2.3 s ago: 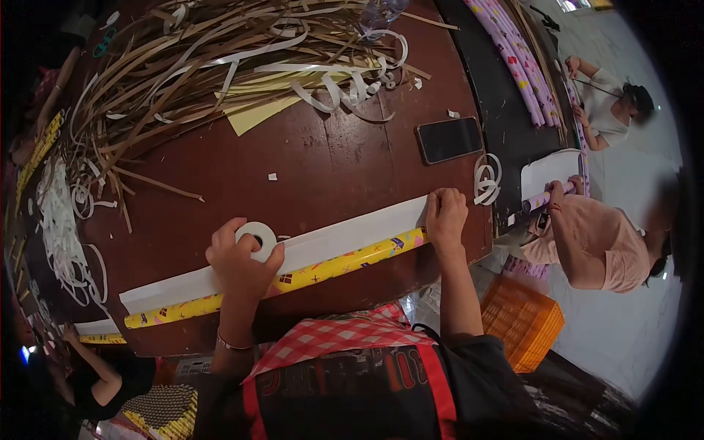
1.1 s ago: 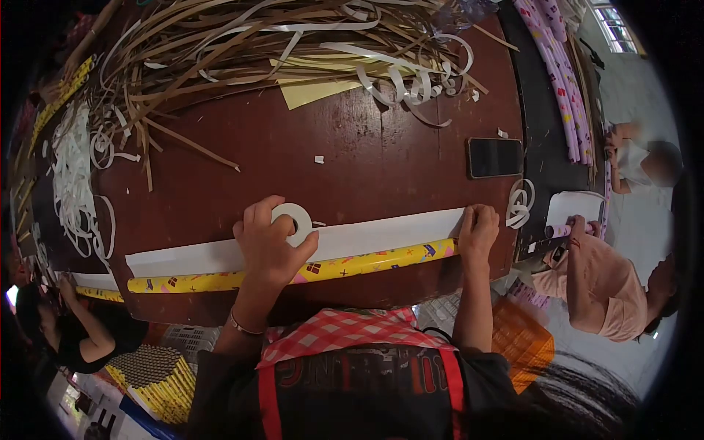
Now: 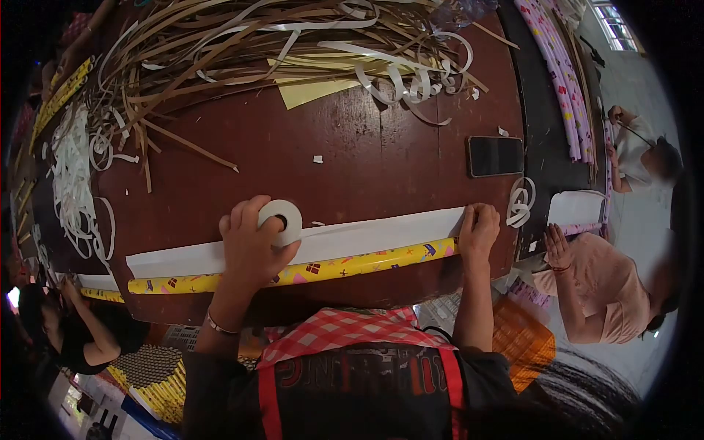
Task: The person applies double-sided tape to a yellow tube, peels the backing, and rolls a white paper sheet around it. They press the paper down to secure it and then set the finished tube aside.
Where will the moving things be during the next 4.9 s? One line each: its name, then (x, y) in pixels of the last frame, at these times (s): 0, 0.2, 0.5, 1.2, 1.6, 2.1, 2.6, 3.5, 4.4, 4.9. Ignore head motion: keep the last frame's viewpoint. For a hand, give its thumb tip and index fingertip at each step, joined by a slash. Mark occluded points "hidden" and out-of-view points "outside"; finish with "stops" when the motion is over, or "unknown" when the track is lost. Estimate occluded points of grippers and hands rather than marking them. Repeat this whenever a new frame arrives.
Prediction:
white double-sided tape roll: (279, 222) (264, 229) stops
yellow wrapping paper tube with white flap: (306, 267) (306, 268) (305, 268) (307, 267) (308, 267) (304, 267) (305, 268) (304, 268) (307, 269) (318, 276)
left hand: (290, 242)/(274, 233) (283, 246)/(265, 235) (283, 242)/(267, 236) (277, 243)/(261, 240) (277, 243)/(263, 241) (280, 245)/(266, 239) stops
right hand: (470, 208)/(472, 210) (470, 208)/(472, 210) (470, 208)/(472, 210) (470, 208)/(473, 210) (470, 207)/(472, 210) (470, 208)/(473, 210) (470, 207)/(473, 209) (471, 208)/(473, 209) (472, 209)/(477, 206) (408, 244)/(415, 230)

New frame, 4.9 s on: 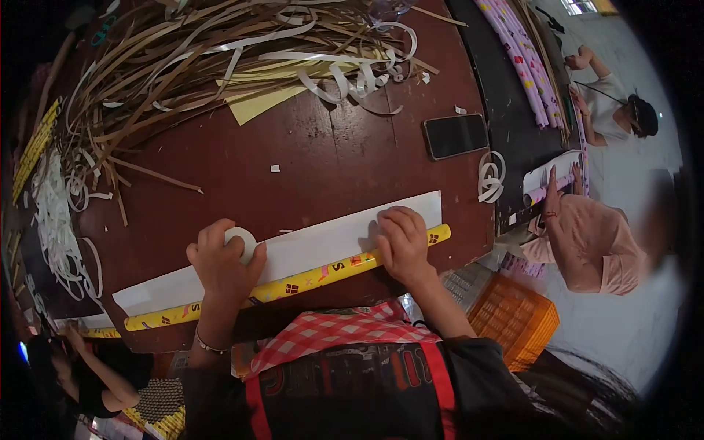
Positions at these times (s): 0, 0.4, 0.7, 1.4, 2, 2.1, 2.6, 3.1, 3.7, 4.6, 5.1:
white double-sided tape roll: (239, 245) (236, 246) (238, 249) (203, 276) (178, 291) (174, 290) (164, 284) (163, 285) (171, 278) stops
yellow wrapping paper tube with white flap: (293, 282) (291, 282) (298, 280) (290, 283) (284, 284) (282, 284) (262, 291) (258, 293) (262, 293) (271, 289) (272, 290)
left hand: (257, 249)/(241, 249) (252, 249)/(236, 257) (261, 260)/(239, 260) (216, 299)/(199, 281) (173, 303)/(171, 302) (175, 301)/(167, 302) (179, 280)/(167, 280) (182, 278)/(168, 283) stops
right hand: (378, 237)/(382, 222) (364, 244)/(374, 220) (379, 237)/(390, 210) unknown

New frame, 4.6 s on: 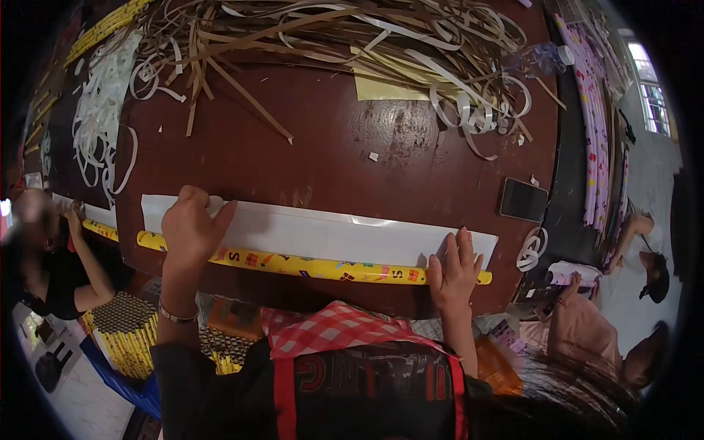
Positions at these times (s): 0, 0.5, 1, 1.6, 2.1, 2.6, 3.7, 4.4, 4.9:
white double-sided tape roll: (212, 208) (215, 210) (217, 211) (220, 211) (225, 210) (226, 210) (226, 209) (158, 216) (125, 213)
yellow wrapping paper tube with white flap: (317, 266) (316, 267) (313, 267) (308, 267) (308, 267) (308, 266) (296, 259) (280, 256) (266, 253)
left hand: (228, 207)/(208, 211) (229, 211)/(209, 211) (232, 212)/(212, 211) (232, 211)/(213, 209) (233, 211)/(216, 209) (233, 211)/(216, 209) (232, 210)/(213, 206) (167, 244)/(158, 224) (133, 218)/(127, 216)

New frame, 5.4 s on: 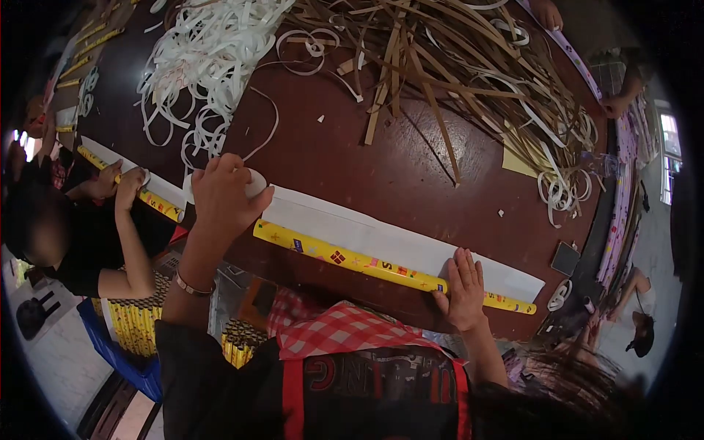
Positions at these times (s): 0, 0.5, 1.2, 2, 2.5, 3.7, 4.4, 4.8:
white double-sided tape roll: (250, 185) (243, 184) (244, 181) (235, 183) (235, 184) (235, 187) (239, 185) (243, 185)
left hand: (266, 192)/(247, 185) (259, 189)/(239, 184) (271, 201)/(240, 183) (265, 196)/(230, 182) (262, 195)/(232, 183) (250, 189)/(231, 184) (269, 189)/(234, 178) (273, 190)/(235, 178)

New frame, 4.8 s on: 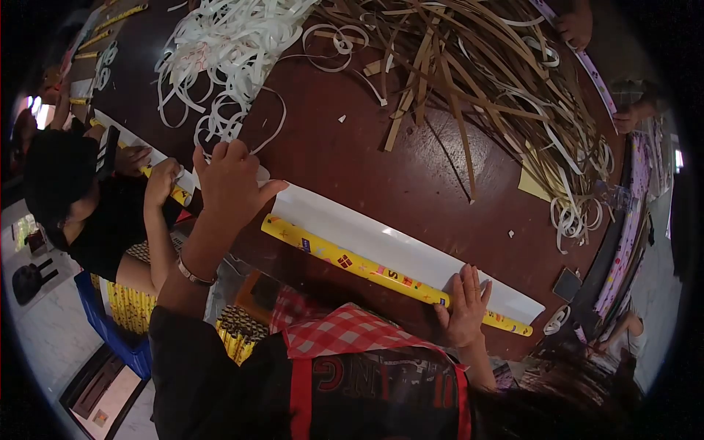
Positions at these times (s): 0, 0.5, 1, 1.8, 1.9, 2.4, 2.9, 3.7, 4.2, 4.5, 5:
yellow wrapping paper tube with white flap: (394, 278) (394, 277) (393, 277) (394, 277) (394, 278) (394, 277) (403, 281) (412, 281) (429, 291) (435, 294) (452, 298)
left hand: (286, 186)/(248, 169) (275, 185)/(253, 172) (273, 186)/(253, 174) (276, 184)/(257, 171) (277, 183)/(258, 171) (278, 179)/(256, 169) (273, 177)/(262, 159) (272, 189)/(262, 176) (404, 297)/(424, 257) (329, 261)/(344, 214) (325, 258)/(339, 210)
right hand: (435, 304)/(457, 276) (435, 304)/(457, 276) (436, 306)/(457, 277) (435, 305)/(457, 276) (435, 305)/(457, 276) (435, 304)/(457, 277) (436, 304)/(457, 276) (436, 301)/(458, 277) (434, 301)/(458, 277) (436, 300)/(460, 277) (500, 311)/(521, 298)

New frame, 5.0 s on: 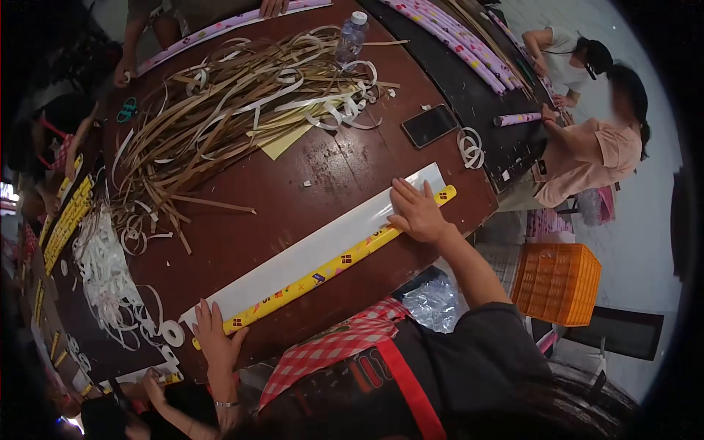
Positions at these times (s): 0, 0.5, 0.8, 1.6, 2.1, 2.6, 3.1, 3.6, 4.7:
yellow wrapping paper tube with white flap: (332, 265) (317, 272) (308, 276) (279, 296) (277, 298) (262, 310) (332, 264) (333, 260) (290, 286)
left hand: (242, 333)/(212, 303) (239, 333)/(201, 311) (237, 331)/(201, 312) (237, 327)/(200, 313) (238, 327)/(201, 313) (223, 337)/(210, 328) (222, 337)/(210, 324) (235, 329)/(226, 313) (233, 326)/(225, 313)
right hand: (391, 219)/(394, 191) (409, 196)/(419, 169) (409, 190)/(423, 167) (325, 257)/(311, 241) (242, 325)/(227, 320) (233, 329)/(220, 323) (255, 319)/(248, 309) (257, 317)/(254, 307) (254, 319)/(246, 307)

